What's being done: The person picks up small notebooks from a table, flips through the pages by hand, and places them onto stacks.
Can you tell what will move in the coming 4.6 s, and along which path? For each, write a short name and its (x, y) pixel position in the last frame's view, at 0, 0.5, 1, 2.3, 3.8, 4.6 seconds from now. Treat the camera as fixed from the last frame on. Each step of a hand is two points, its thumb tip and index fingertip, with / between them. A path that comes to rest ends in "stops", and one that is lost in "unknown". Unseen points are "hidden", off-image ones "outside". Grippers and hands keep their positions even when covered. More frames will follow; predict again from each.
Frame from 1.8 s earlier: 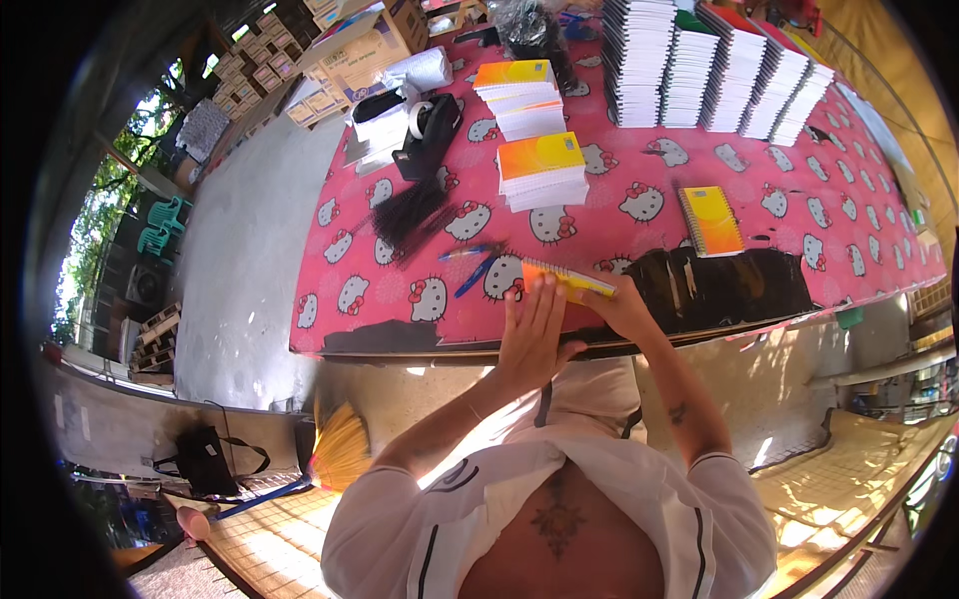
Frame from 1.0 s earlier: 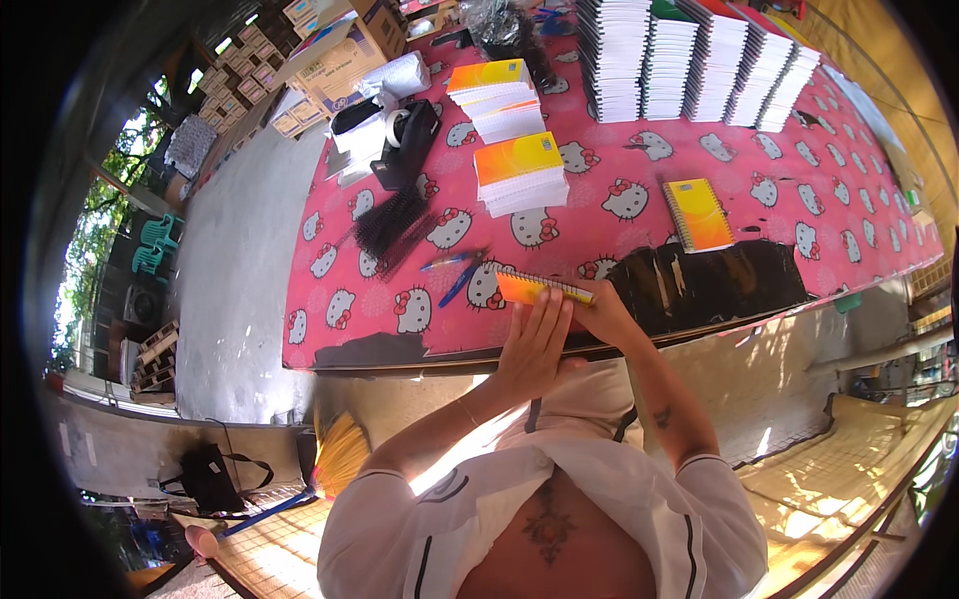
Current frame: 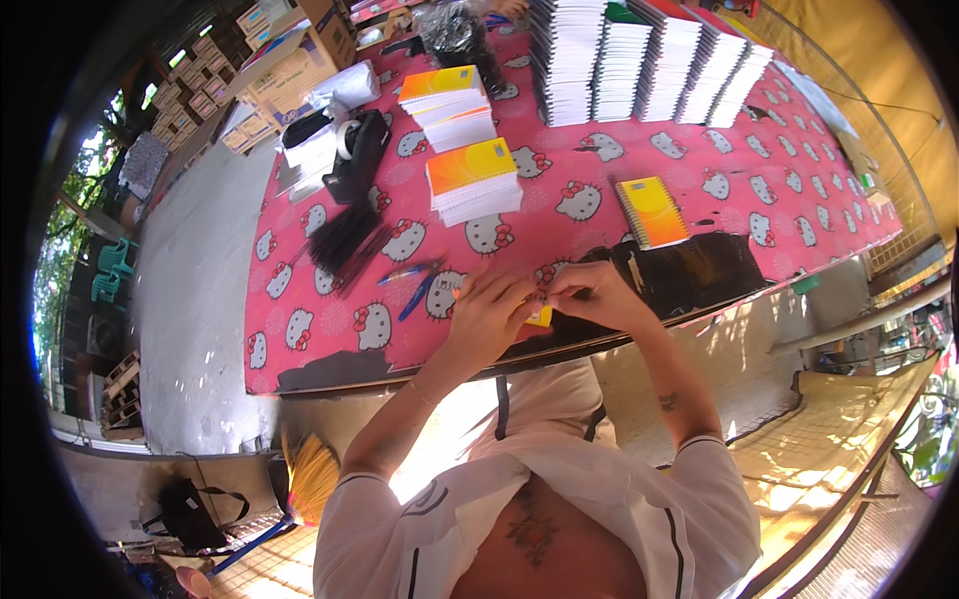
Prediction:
small yellow-orange notebook: (518, 307) (569, 283) (649, 207) stops
small yellow-orange notebook: (470, 165) (470, 165) (470, 165) (526, 283) (534, 285) (519, 285)
left hand: (535, 304)/(532, 290) (560, 291)/(575, 271) (499, 259)/(498, 238) (477, 181)/(475, 169) (460, 262)/(456, 236) (452, 282)/(446, 269)
right hand: (554, 302)/(552, 294) (594, 288)/(610, 228) (645, 250)/(652, 221) (549, 286)/(545, 273) (547, 288)/(550, 278) (536, 287)/(529, 276)

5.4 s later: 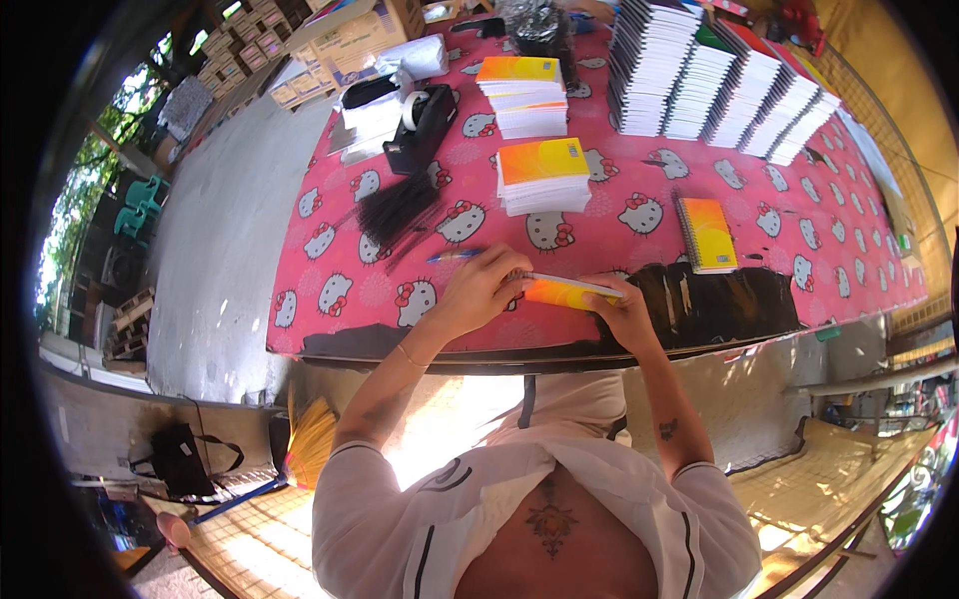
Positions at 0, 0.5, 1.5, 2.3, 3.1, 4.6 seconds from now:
small yellow-orange notebook: (571, 294) (581, 290) (572, 296) (566, 297) (575, 300) (702, 229)
left hand: (527, 281)/(527, 265) (560, 329)/(536, 276) (566, 317)/(563, 260) (601, 342)/(587, 281) (590, 300)/(593, 290) (526, 181)/(531, 169)
right hand: (588, 295)/(580, 283) (589, 290)/(586, 274) (581, 307)/(575, 291) (575, 306)/(570, 286) (613, 300)/(605, 289) (712, 215)/(720, 197)

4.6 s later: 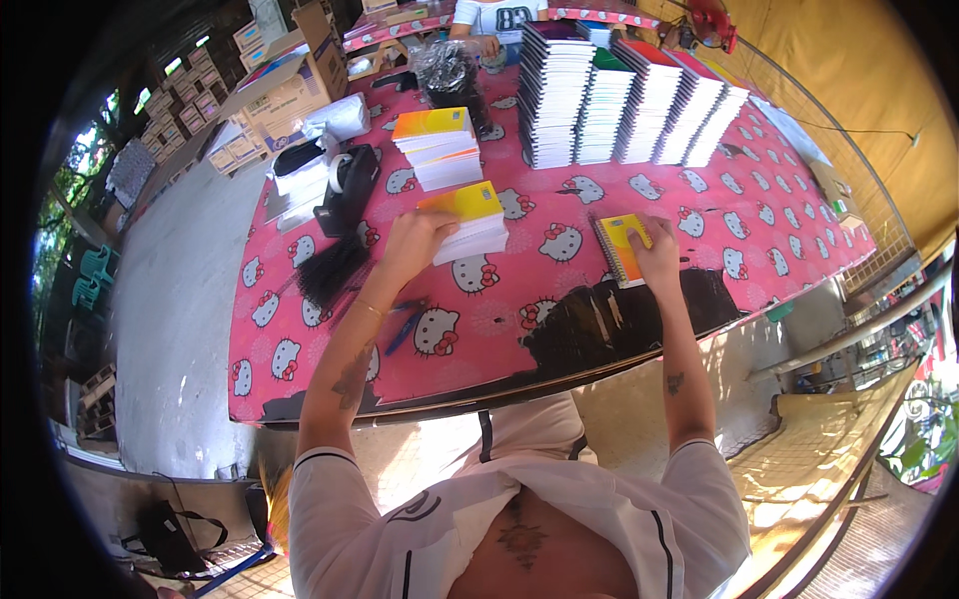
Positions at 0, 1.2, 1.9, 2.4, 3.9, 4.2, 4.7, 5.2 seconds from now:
small yellow-orange notebook: (462, 205) (459, 200) (459, 206) (499, 310) (505, 327) (498, 327) (499, 332) (490, 338)
left hand: (450, 229)/(453, 217) (445, 209)/(444, 204) (445, 223)/(455, 201) (478, 317)/(473, 285) (461, 325)/(458, 307) (492, 367)/(463, 324) (514, 387)/(489, 337) (506, 358)/(470, 308)
right hand: (632, 231)/(638, 212) (502, 222)/(494, 202) (511, 216)/(524, 173) (511, 315)/(506, 301) (518, 327)/(510, 314) (510, 326)/(502, 313) (510, 330)/(501, 314) (504, 340)/(496, 323)

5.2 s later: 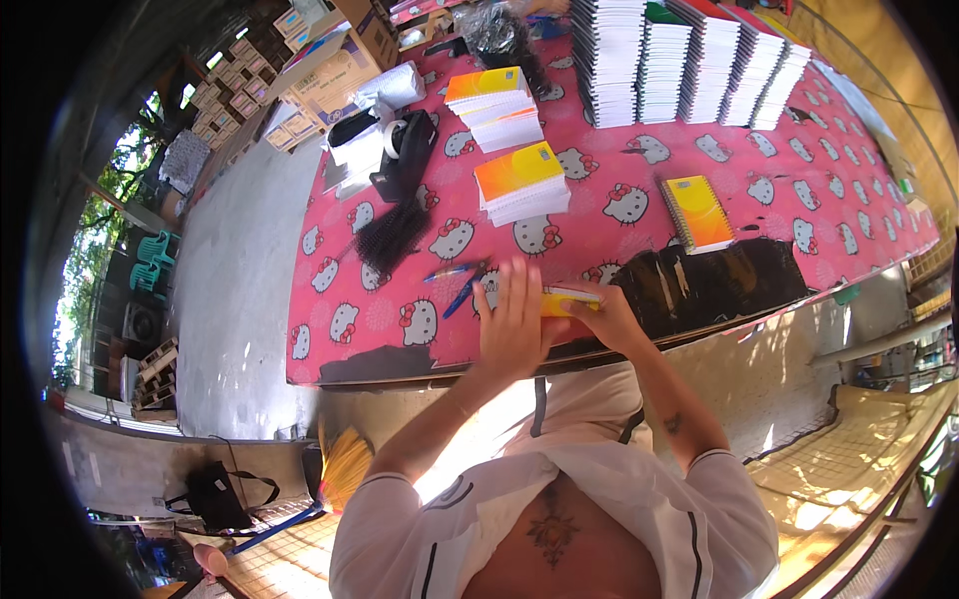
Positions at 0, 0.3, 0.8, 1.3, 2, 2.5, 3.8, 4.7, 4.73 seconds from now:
small yellow-orange notebook: (550, 302) (547, 296) (551, 299) (552, 301) (543, 301) (549, 304) (698, 210) stops
left hand: (566, 324)/(530, 270) (576, 317)/(540, 262) (596, 325)/(563, 263) (572, 310)/(568, 281) (576, 333)/(565, 288) (566, 306)/(567, 291) (619, 208)/(621, 193) (527, 185)/(524, 181) (527, 183)/(524, 179)
right hand: (565, 305)/(557, 286) (563, 311)/(557, 292) (565, 311)/(557, 293) (561, 312)/(562, 303) (559, 307)/(557, 291) (590, 305)/(586, 288) (731, 252)/(756, 219) (564, 198)/(569, 173) (563, 197)/(568, 172)

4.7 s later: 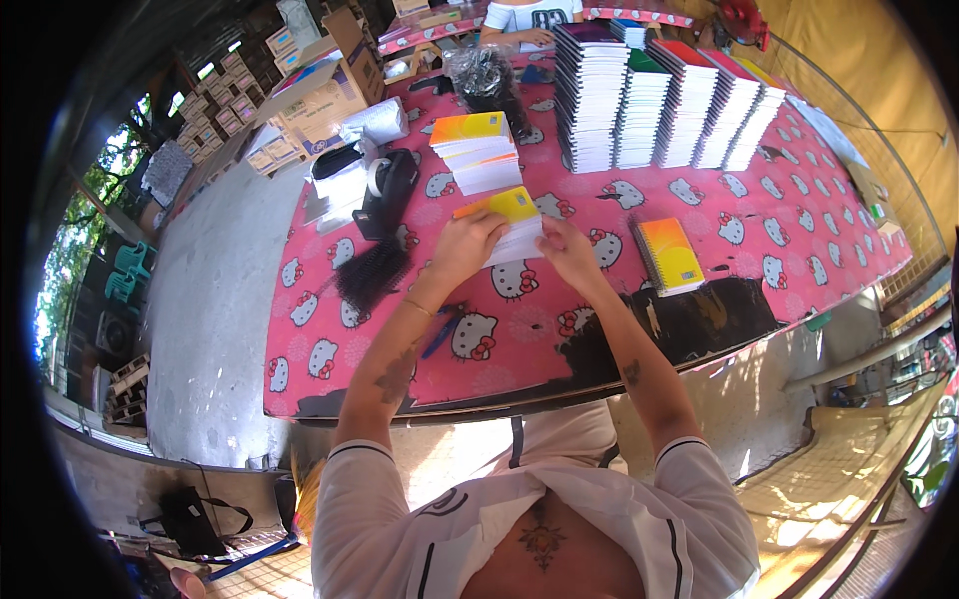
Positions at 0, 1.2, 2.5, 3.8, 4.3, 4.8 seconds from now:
small yellow-orange notebook: (498, 211) (506, 201) (555, 308) (544, 326) stops
loose yellow-orange cover sheet with white back: hidden hidden (477, 230) (506, 226) stops
black spiral binding coil: hidden hidden hidden hidden (427, 286) (474, 318)
left hand: (505, 229)/(502, 224) (500, 197)/(500, 187) (432, 246)/(425, 240) (393, 276)/(388, 275) (431, 291)/(419, 276) (475, 326)/(470, 307)
right hand: (539, 242)/(544, 217) (547, 219)/(556, 188) (573, 317)/(572, 301) (559, 329)/(562, 311) (556, 334)/(556, 306) (552, 332)/(544, 320)

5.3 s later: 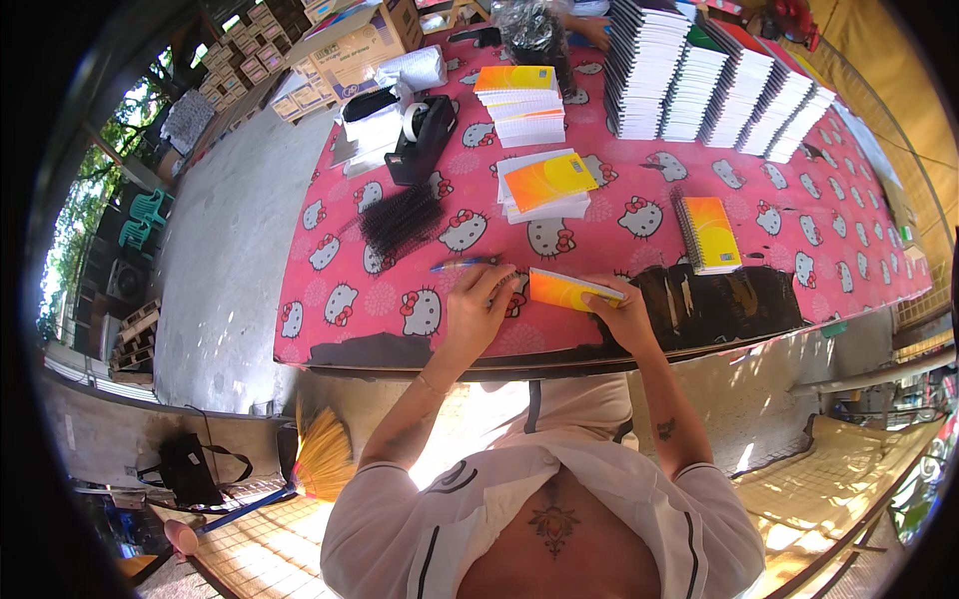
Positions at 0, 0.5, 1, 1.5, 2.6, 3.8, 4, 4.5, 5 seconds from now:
small yellow-orange notebook: (575, 292) (574, 305) (579, 304) (575, 303) (556, 304) (559, 303) stops
black spiral binding coil: (517, 273) (522, 284) (538, 279) (562, 279) (554, 293) hidden hidden hidden hidden
left hand: (514, 284)/(511, 265) (529, 297)/(530, 274) (541, 286)/(543, 270) (556, 315)/(542, 260) (573, 360)/(551, 306) (579, 310)/(580, 291) (582, 309)/(581, 298) (588, 314)/(593, 300) (581, 312)/(579, 298)
right hand: (586, 296)/(581, 282) (586, 306)/(579, 292) (588, 305)/(584, 289) (587, 304)/(583, 287) (569, 306)/(563, 288) (565, 321)/(569, 303) (587, 320)/(592, 301) stops

